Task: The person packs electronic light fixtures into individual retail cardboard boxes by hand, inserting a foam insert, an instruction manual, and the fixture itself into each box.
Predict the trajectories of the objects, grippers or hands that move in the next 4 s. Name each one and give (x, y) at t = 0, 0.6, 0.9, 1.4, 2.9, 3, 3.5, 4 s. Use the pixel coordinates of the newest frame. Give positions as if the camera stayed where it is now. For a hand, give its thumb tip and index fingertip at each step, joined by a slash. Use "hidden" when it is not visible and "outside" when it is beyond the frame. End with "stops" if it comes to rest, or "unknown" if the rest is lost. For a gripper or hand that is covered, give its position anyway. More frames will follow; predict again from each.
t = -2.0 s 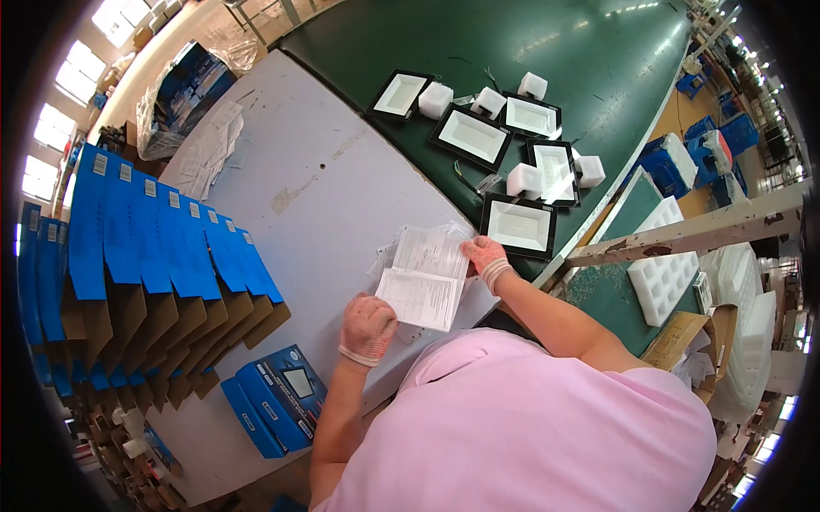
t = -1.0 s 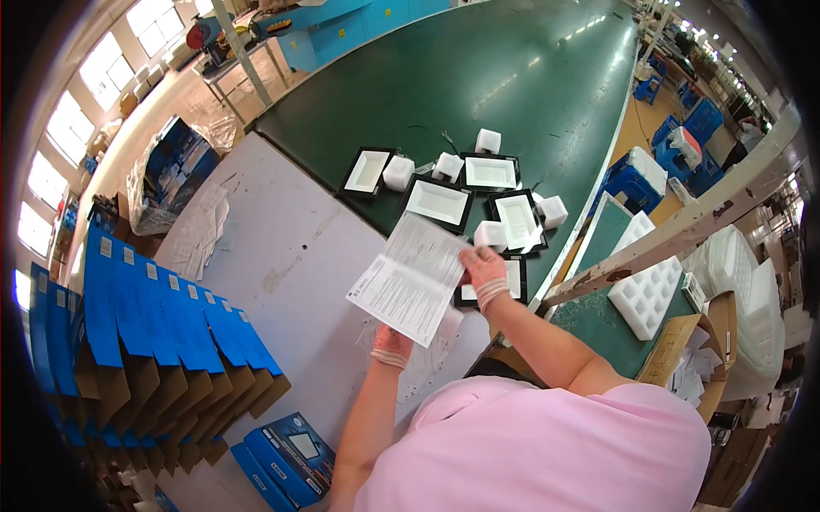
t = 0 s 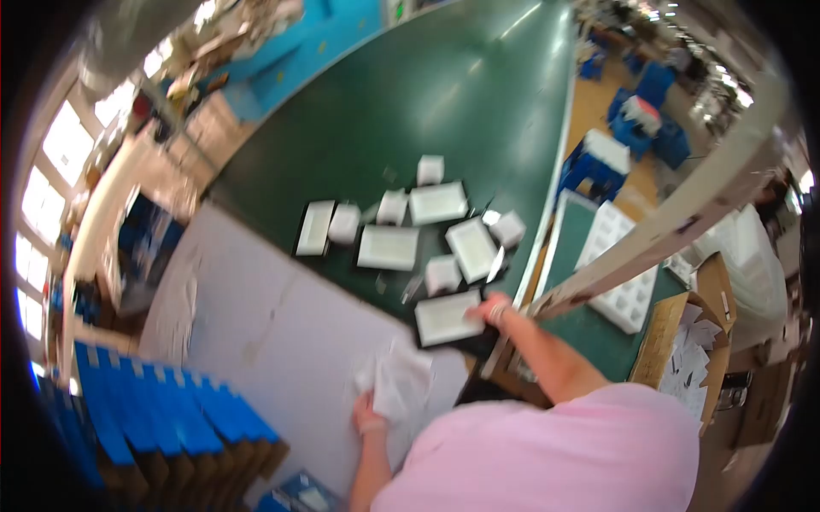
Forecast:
black floodlight with foam cap: (450, 317) (411, 371) (395, 401) (368, 404) (383, 356) (351, 388) (294, 421) (307, 423)
white instruction manual: (395, 387) (294, 335) (317, 358) hidden (259, 401) (255, 399) (264, 386) hidden
blue retail box: (100, 410) (100, 410) (100, 410) (99, 405) (334, 394) (336, 392) (354, 394) (358, 403)
left hand: (366, 395)/(366, 386) (298, 349)/(308, 351) (320, 374)/(321, 379) unknown
right hand: (464, 311)/(478, 299) (418, 355)/(420, 328) (394, 384)/(398, 364) (393, 405)/(383, 394) (419, 371)/(393, 337) (386, 407)/(350, 370) (319, 430)/(278, 410) (322, 421)/(311, 404)

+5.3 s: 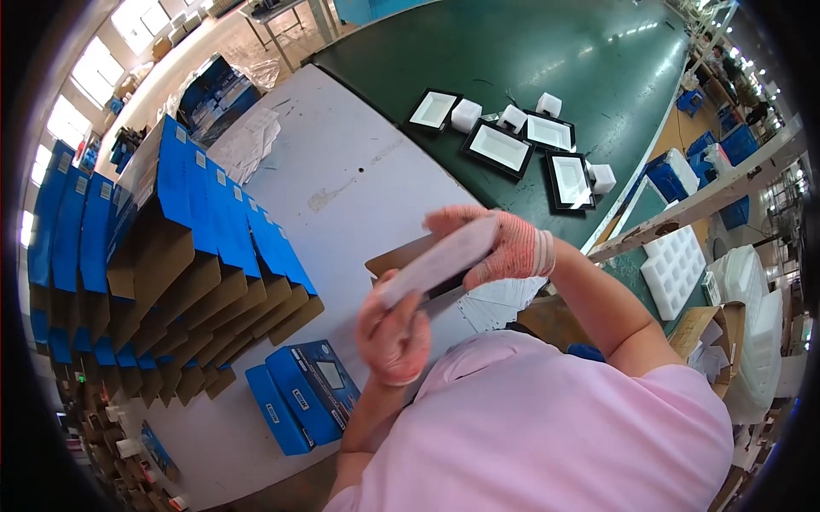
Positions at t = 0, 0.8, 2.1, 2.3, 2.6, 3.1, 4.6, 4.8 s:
white instruction manual: hidden hidden hidden hidden hidden hidden (473, 285) (457, 279)
blue retail box: (413, 266) (431, 267) (453, 298) (455, 290) (465, 285) (383, 343) hidden hidden
left hand: (414, 314)/(404, 289) (462, 303)/(450, 277) (416, 317)/(407, 292) (422, 319)/(414, 295) (439, 316)/(432, 282) (371, 361)/(338, 344) (455, 276)/(456, 270) (439, 273)/(437, 268)
right hand: (465, 280)/(438, 221) (476, 251)/(475, 237) (474, 287)/(456, 261) (472, 289)/(453, 266) (476, 292)/(454, 273) (501, 296)/(501, 279) (578, 200)/(575, 209) (572, 189)/(576, 199)

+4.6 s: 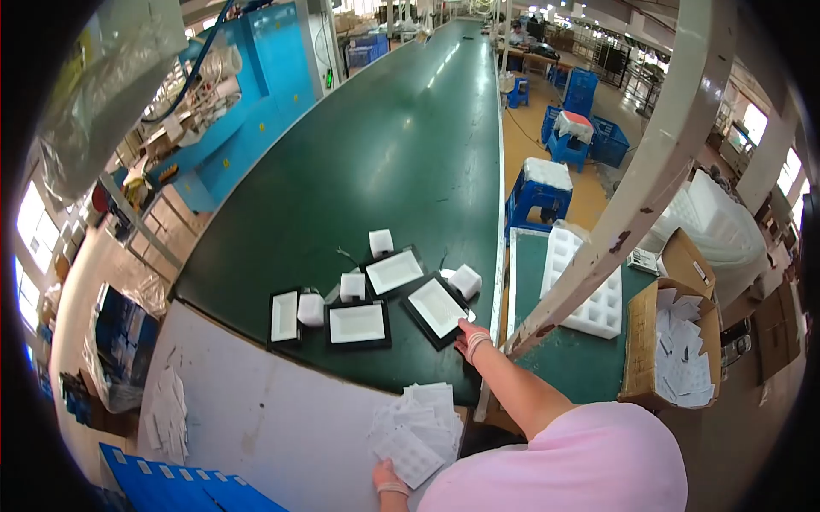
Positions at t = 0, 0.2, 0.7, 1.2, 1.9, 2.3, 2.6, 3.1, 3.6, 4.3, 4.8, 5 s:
black floodlight with foam cap: (437, 310) (431, 304) (408, 379) (379, 479) (367, 476) (364, 410) (392, 377) (323, 469) (285, 473) (318, 477) (339, 485) hidden
white instruction manual: (409, 456) (394, 456) (306, 453) (307, 469) hidden hidden (159, 473) (277, 460) hidden hidden hidden hidden
blue retail box: (131, 485) (131, 485) (131, 485) (131, 485) (152, 503) (160, 434) (295, 418) (354, 427) (359, 430) (377, 447) (341, 441) (341, 441)
left hand: (389, 458)/(388, 450) (375, 460)/(372, 455) (287, 467)/(274, 452) (316, 472)/(309, 469) unknown
right hand: (455, 322)/(458, 327) (442, 315)/(454, 317) (416, 360)/(419, 340) (370, 460)/(367, 441) (384, 468)/(374, 458) (381, 397)/(368, 375) (414, 368)/(400, 334) (341, 461)/(299, 447) (304, 470)/(267, 450) (333, 463)/(322, 452) (365, 470)/(352, 461) (371, 460)/(366, 456)

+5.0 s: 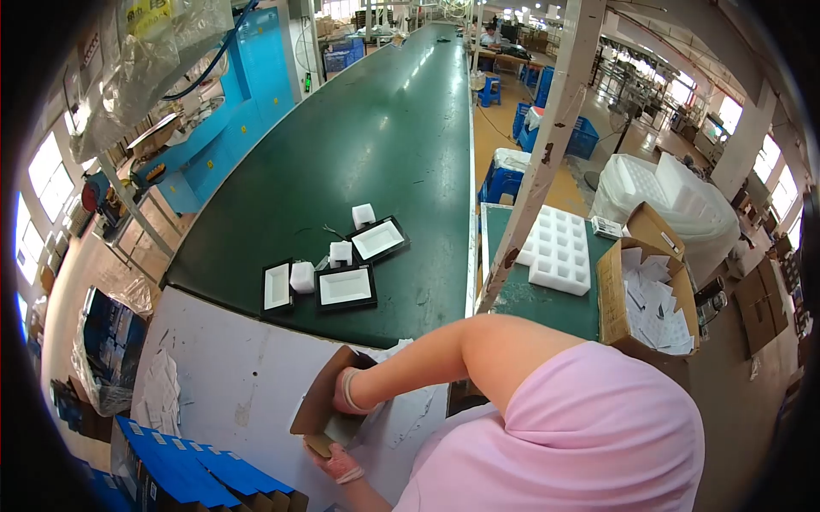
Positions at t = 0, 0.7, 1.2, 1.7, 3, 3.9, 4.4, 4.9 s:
white instruction manual: hidden (344, 360) (350, 392) hidden hidden hidden hidden hidden
white instruction manual: hidden hidden hidden hidden hidden (379, 400) (361, 418) (360, 420)
blue retail box: (333, 407) (327, 413) (325, 411) (340, 411) (342, 408) outside outside outside
left hand: (330, 441)/(307, 432) (350, 424)/(326, 409) (370, 423)/(347, 410) (329, 439)/(313, 430) (365, 436)/(341, 413) (366, 482)/(346, 484) outside (345, 430)/(343, 422)
right hand: (364, 405)/(359, 403) (334, 373)/(329, 365) (349, 371)/(341, 364) (362, 367)/(356, 357) (381, 396)/(348, 394) (405, 407)/(403, 402) (372, 402)/(373, 399) (363, 401)/(354, 404)

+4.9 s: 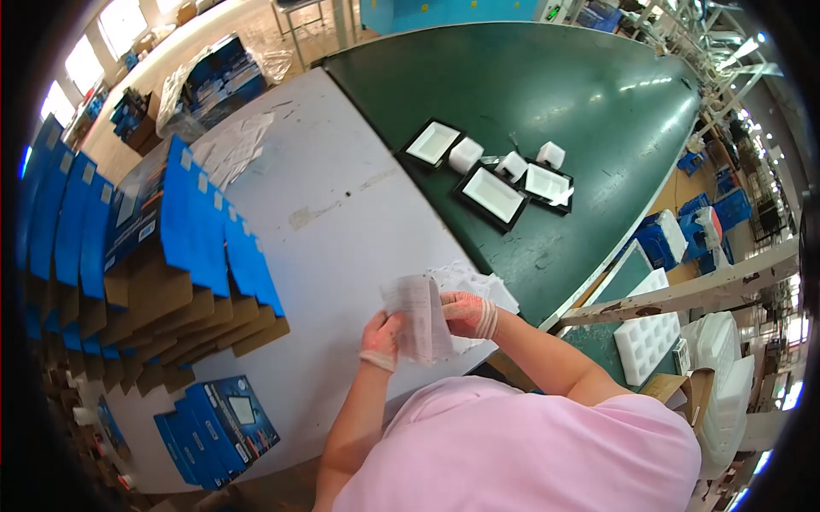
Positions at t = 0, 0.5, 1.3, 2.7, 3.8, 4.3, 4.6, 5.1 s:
black floodlight with foam cap: (492, 196) (492, 196) (492, 196) (495, 200) (406, 335) (391, 357) (424, 329) (417, 322)
white instruction manual: (418, 317) (396, 331) (364, 332) (386, 341) (274, 460) (229, 433) hidden (133, 204)
left hand: (395, 314)/(398, 305) (358, 341)/(352, 330) (361, 360)/(353, 350) (389, 339)/(382, 335) (342, 349)/(317, 334) (355, 368)/(306, 335) (231, 305)/(183, 266) (165, 215)/(166, 214)
right hand: (441, 306)/(426, 300) (507, 203)/(509, 212) (394, 334)/(388, 321) (516, 210)/(509, 212) (409, 302)/(397, 283) (408, 327)/(398, 302) (441, 317)/(440, 286) (437, 325)/(431, 304)

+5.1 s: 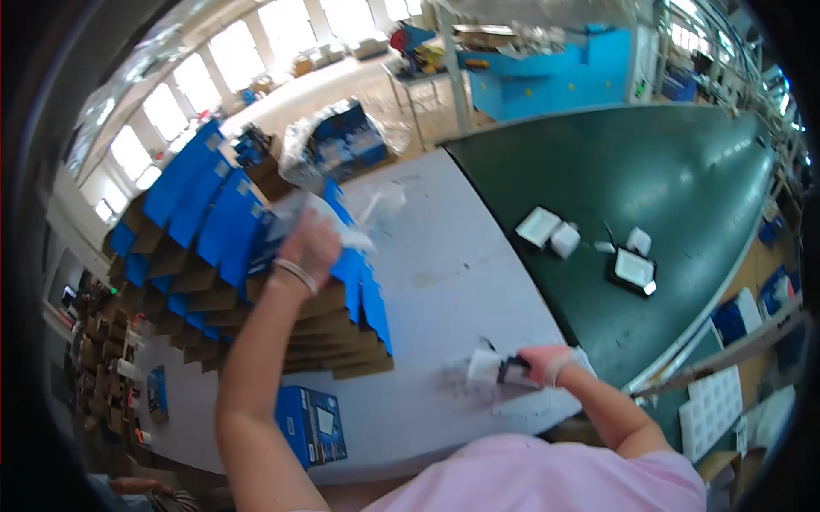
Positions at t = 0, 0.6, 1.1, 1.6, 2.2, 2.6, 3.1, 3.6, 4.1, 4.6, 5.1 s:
black floodlight with foam cap: (510, 371) (602, 300) (481, 341) (484, 365) (479, 380) hidden hidden hidden hidden hidden hidden
white instruction manual: (336, 224) (423, 322) (397, 353) (397, 353) (388, 366) (506, 354) (480, 373) hidden hidden hidden hidden
blue retail box: (307, 250) (472, 352) (476, 370) (475, 372) (479, 375) (487, 373) (490, 370) (493, 375) (487, 382) (488, 378) (432, 384)
left hand: (328, 243)/(328, 242) (417, 338)/(413, 338) (421, 349)/(419, 338) (437, 376)/(432, 360) (428, 403)/(416, 381) (501, 402)/(495, 371) (495, 408)/(492, 386) (459, 392)/(457, 383) (464, 397)/(464, 384) (472, 410)/(477, 388) (423, 418)/(407, 391)
right hand: (526, 376)/(524, 359) (626, 304)/(629, 274) (509, 343)/(493, 317) (506, 361)/(503, 343) (503, 386)/(492, 358) (518, 358)/(519, 352) (539, 351)/(536, 342) (524, 357)/(520, 343) (520, 384)/(507, 360) (521, 387)/(502, 368) (512, 375)/(511, 352)

